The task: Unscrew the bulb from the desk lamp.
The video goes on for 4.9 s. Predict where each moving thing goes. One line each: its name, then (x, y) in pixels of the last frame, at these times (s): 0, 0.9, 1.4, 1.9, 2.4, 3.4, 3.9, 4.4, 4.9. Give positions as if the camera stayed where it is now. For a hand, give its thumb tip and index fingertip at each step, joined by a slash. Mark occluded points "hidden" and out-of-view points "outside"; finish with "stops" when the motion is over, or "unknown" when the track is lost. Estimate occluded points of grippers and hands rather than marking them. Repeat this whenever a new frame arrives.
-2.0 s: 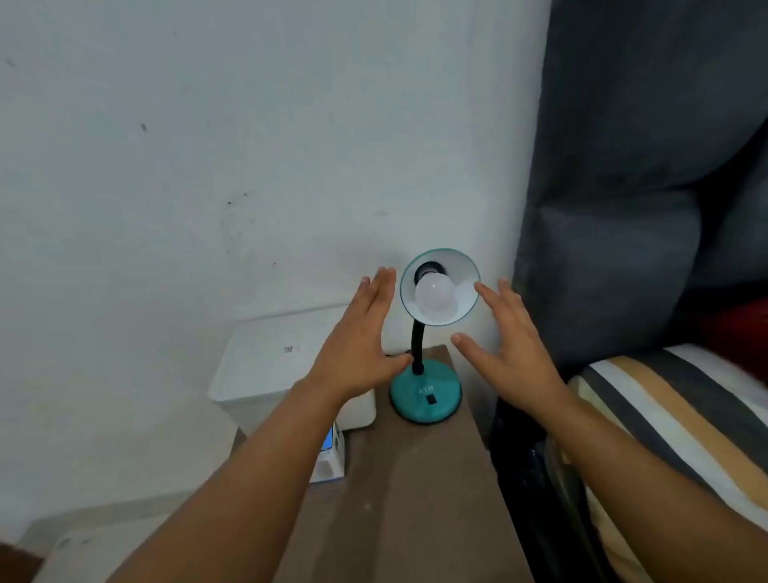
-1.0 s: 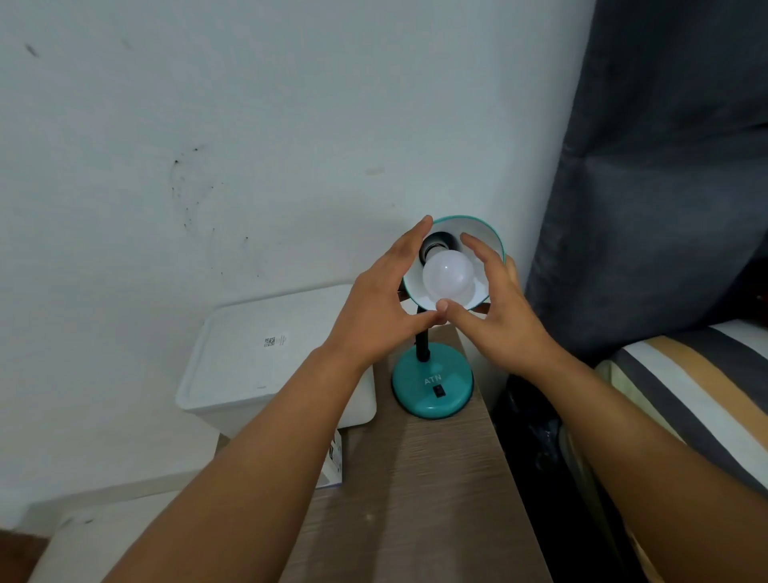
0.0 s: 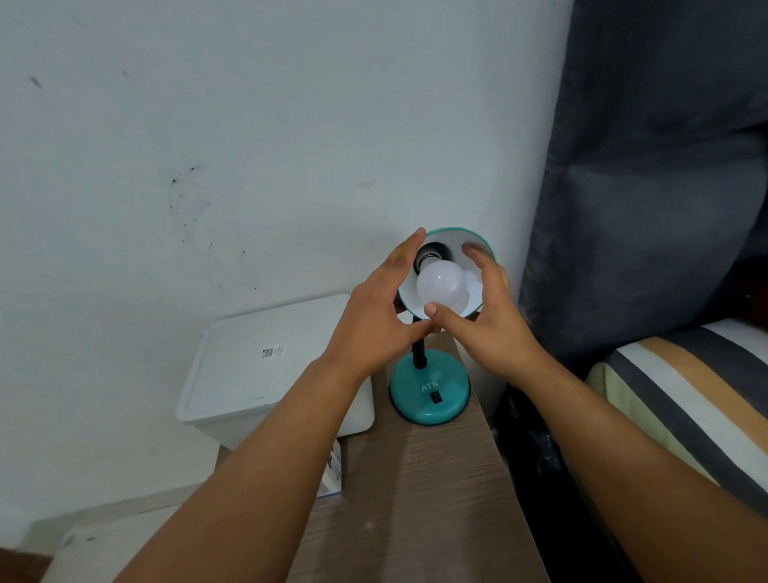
right hand: (431, 303)/(462, 244) (428, 308)/(457, 259) (429, 306)/(457, 259) (436, 305)/(450, 254) (438, 305)/(450, 253) (431, 311)/(456, 250) (431, 304)/(461, 249) (431, 311)/(464, 252) (427, 305)/(462, 259)

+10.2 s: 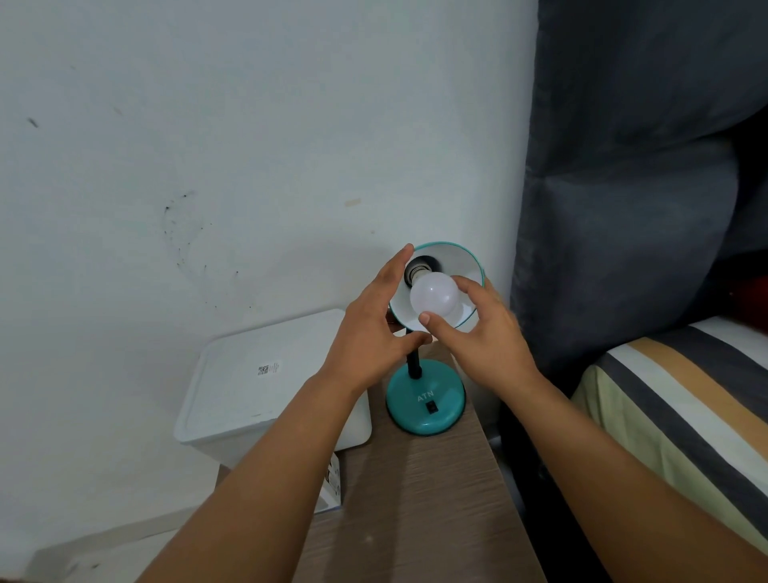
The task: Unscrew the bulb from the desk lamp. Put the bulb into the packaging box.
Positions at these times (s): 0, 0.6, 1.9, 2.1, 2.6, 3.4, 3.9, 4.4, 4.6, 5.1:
small white light bulb: (433, 295) (436, 303) (433, 466) (419, 463) (406, 470) stops
blue and white bulb box: (331, 487) (331, 487) (331, 487) (331, 487) (331, 487) (331, 487) (264, 497) (263, 493) (265, 493) (252, 497)
left hand: (437, 326)/(407, 245) (436, 330)/(403, 243) (433, 513)/(390, 444) (431, 513)/(392, 449) (430, 515)/(390, 453) (346, 562)/(309, 517) (320, 484)/(260, 476) (317, 482)/(282, 469) (323, 483)/(284, 470) (325, 482)/(230, 467)
right hand: (423, 311)/(446, 274) (431, 335)/(443, 276) (437, 492)/(441, 430) (425, 491)/(431, 434) (420, 492)/(430, 440) (386, 518)/(383, 464) (316, 488)/(313, 461) (311, 478)/(308, 453) (311, 474)/(306, 450) (305, 432)/(293, 419)

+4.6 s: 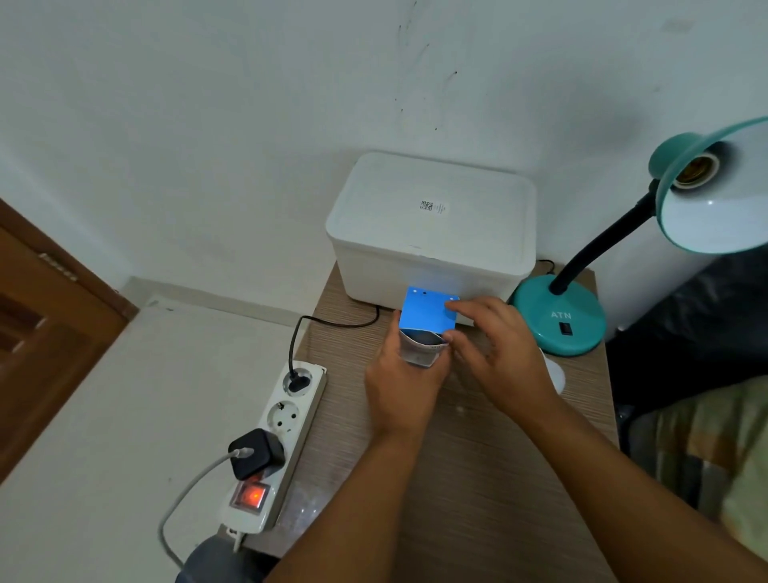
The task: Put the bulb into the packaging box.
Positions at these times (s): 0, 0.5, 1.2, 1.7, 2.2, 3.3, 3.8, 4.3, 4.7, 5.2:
blue and white bulb box: (426, 326) (429, 324) (435, 312) (433, 314) (433, 311) (439, 317) (436, 327) stops
white light bulb: hidden (429, 318) (429, 318) (427, 318) (430, 314) (530, 311) (551, 329) (553, 339) (562, 350) (597, 353)
left hand: (450, 344)/(410, 314) (453, 344)/(391, 285) (452, 345)/(416, 260) (451, 351)/(413, 260) (456, 353)/(413, 261) (453, 351)/(407, 261) (449, 352)/(411, 300) stops
right hand: (450, 331)/(449, 307) (467, 289)/(459, 270) (473, 277)/(476, 259) (430, 323)/(443, 296) (412, 316)/(436, 315) (532, 302)/(543, 295) (559, 321)/(568, 313) (565, 338)/(573, 321) (576, 349)/(587, 326) (598, 367)/(623, 331)

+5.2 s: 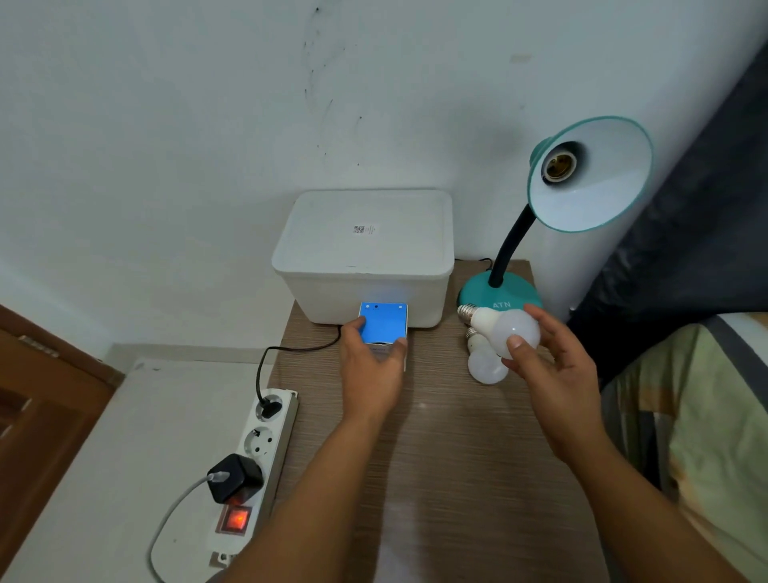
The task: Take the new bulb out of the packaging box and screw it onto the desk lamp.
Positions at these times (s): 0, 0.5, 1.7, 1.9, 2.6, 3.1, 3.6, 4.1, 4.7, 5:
blue and white bulb box: (384, 332) (419, 339) stops
white light bulb: (506, 329) (582, 321) (593, 184) (588, 182) (584, 182) (584, 182) (587, 181) stops
left hand: (401, 337)/(364, 316) (469, 324)/(436, 265) (565, 226)/(583, 106) stops
right hand: (512, 341)/(525, 307) (561, 358)/(602, 300) (563, 209)/(612, 160) (563, 215)/(614, 157) (557, 216)/(606, 156) (554, 216)/(601, 153) (559, 207)/(600, 149) (568, 203)/(609, 152) (573, 203)/(616, 151) (565, 208)/(602, 150)

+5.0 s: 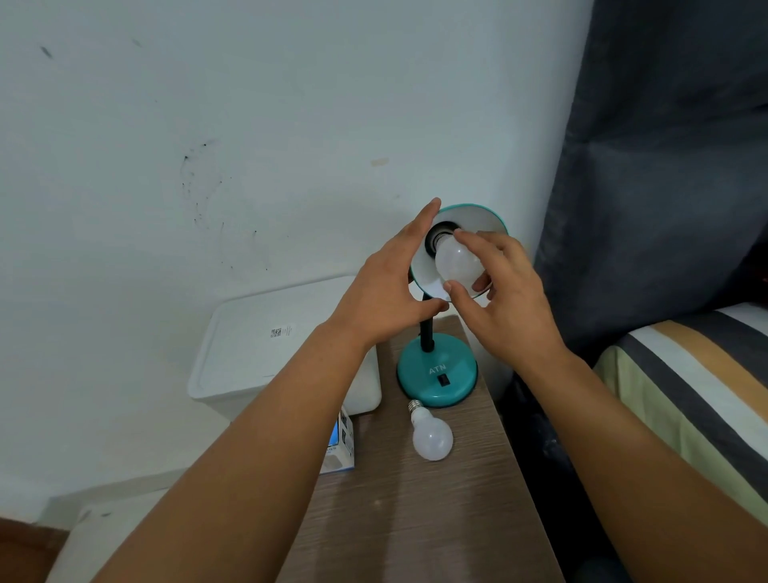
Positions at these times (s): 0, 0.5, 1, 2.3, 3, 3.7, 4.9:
right hand: (446, 285)/(461, 230) (446, 287)/(462, 237) (439, 277)/(456, 234) (437, 271)/(468, 226) (442, 249)/(477, 231) (443, 292)/(450, 233) (442, 291)/(468, 226)

